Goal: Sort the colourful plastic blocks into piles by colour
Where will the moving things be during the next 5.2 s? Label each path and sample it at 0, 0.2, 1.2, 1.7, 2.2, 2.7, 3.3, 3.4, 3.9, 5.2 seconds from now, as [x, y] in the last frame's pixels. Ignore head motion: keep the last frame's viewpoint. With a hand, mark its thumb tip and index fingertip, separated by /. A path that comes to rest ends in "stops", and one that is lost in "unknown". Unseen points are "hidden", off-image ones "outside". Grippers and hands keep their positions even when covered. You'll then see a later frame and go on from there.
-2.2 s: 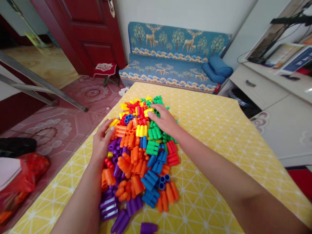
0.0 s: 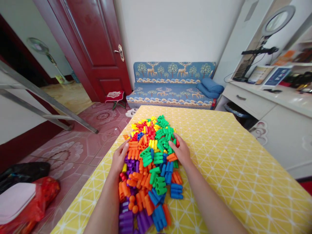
pile of colourful plastic blocks: [149, 166] [149, 167] [150, 168] [156, 168] [164, 165] [169, 167] [168, 172] [169, 172] [175, 172] [175, 172]
left hand: [128, 143]/[130, 139] [130, 144]/[133, 139] [129, 142]/[130, 140] [143, 138]/[141, 137] [170, 137]/[168, 134] [185, 142]/[185, 138] [145, 211]/[137, 166] [153, 207]/[143, 162] [182, 175]/[178, 150] [180, 153]/[177, 137]
right hand: [170, 140]/[174, 133] [159, 141]/[161, 131] [168, 154]/[171, 144] [170, 152]/[172, 142] [182, 147]/[181, 138] [202, 144]/[194, 141] [197, 196]/[203, 166] [189, 199]/[199, 167] [191, 169]/[189, 154] [193, 139]/[183, 141]

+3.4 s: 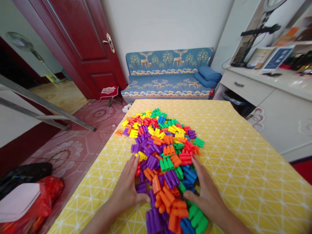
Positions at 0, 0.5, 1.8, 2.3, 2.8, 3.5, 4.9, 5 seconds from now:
pile of colourful plastic blocks: [163, 166] [169, 166] [168, 165] [169, 165] [168, 166] [169, 162] [167, 161] [166, 161]
left hand: [149, 199]/[137, 157] [175, 168]/[171, 143] [173, 147]/[171, 130] unknown
right hand: [183, 190]/[194, 159] [184, 161]/[182, 146] [186, 131]/[177, 134] [197, 129]/[183, 135] [196, 129]/[182, 135] stops

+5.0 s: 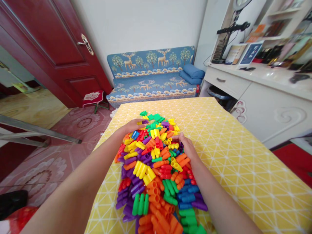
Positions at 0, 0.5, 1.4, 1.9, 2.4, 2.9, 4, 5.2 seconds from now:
pile of colourful plastic blocks: [157, 170] [158, 171] [159, 173] [159, 172] [159, 173] [159, 178] [156, 187] [158, 170]
left hand: [149, 126]/[148, 122] [150, 111]/[149, 107] [161, 125]/[161, 120] [155, 117]/[154, 115] [154, 121]/[152, 121] [152, 136]/[152, 130] [121, 158]/[122, 149] [119, 158]/[115, 151]
right hand: [182, 133]/[171, 138] [182, 132]/[171, 138] [180, 133]/[171, 138] [180, 133]/[172, 139] [180, 133]/[171, 138] [180, 134]/[172, 138] [179, 163]/[179, 144] [190, 142]/[193, 136]

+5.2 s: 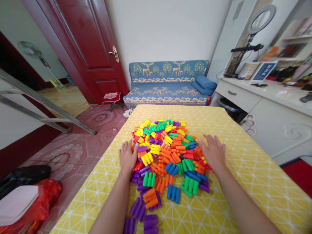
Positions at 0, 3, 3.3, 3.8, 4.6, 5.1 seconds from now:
pile of colourful plastic blocks: [167, 159] [166, 168] [166, 167] [166, 169] stops
left hand: [137, 144]/[133, 140] [143, 142]/[144, 138] stops
right hand: [197, 140]/[200, 137] [183, 140]/[180, 133] [185, 142]/[181, 136] [183, 144]/[176, 137] [182, 142]/[177, 139] [173, 147]/[175, 144]

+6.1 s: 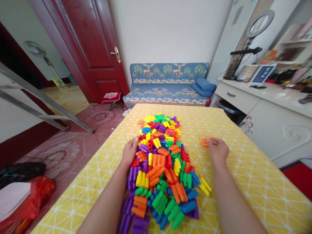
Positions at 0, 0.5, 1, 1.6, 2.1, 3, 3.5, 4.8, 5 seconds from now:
orange tube block: [206, 142] [204, 141] [206, 139] [206, 139] [206, 139] [206, 137] [206, 136] [209, 133] [209, 133]
orange tube block: hidden hidden hidden [181, 134] [209, 148] [207, 142] [207, 140] [212, 138] [212, 138]
orange tube block: hidden hidden hidden hidden hidden hidden hidden [161, 172] [179, 154]
right hand: [208, 139]/[211, 139] [203, 143]/[203, 139] [185, 141]/[183, 136] [181, 136]/[181, 131] [210, 144]/[214, 139] [207, 137]/[205, 133] [203, 137]/[203, 130] [158, 173]/[157, 171] [177, 154]/[177, 151]

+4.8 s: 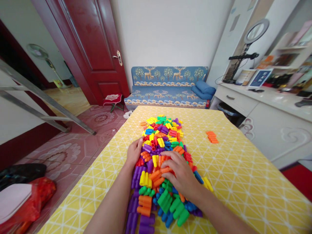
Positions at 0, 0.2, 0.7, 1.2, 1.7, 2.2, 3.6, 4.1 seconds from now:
orange tube block: [166, 170] [183, 154] [221, 148] [217, 144] stops
orange tube block: hidden [167, 161] [167, 161] [167, 161] [167, 161] [165, 162] [225, 141] [214, 137]
right hand: [163, 172]/[162, 170] [181, 154]/[180, 151] [220, 147]/[223, 145] [217, 150]/[217, 151] [180, 162]/[175, 151] [166, 173]/[160, 168] [225, 142]/[228, 140] [217, 136]/[218, 138]

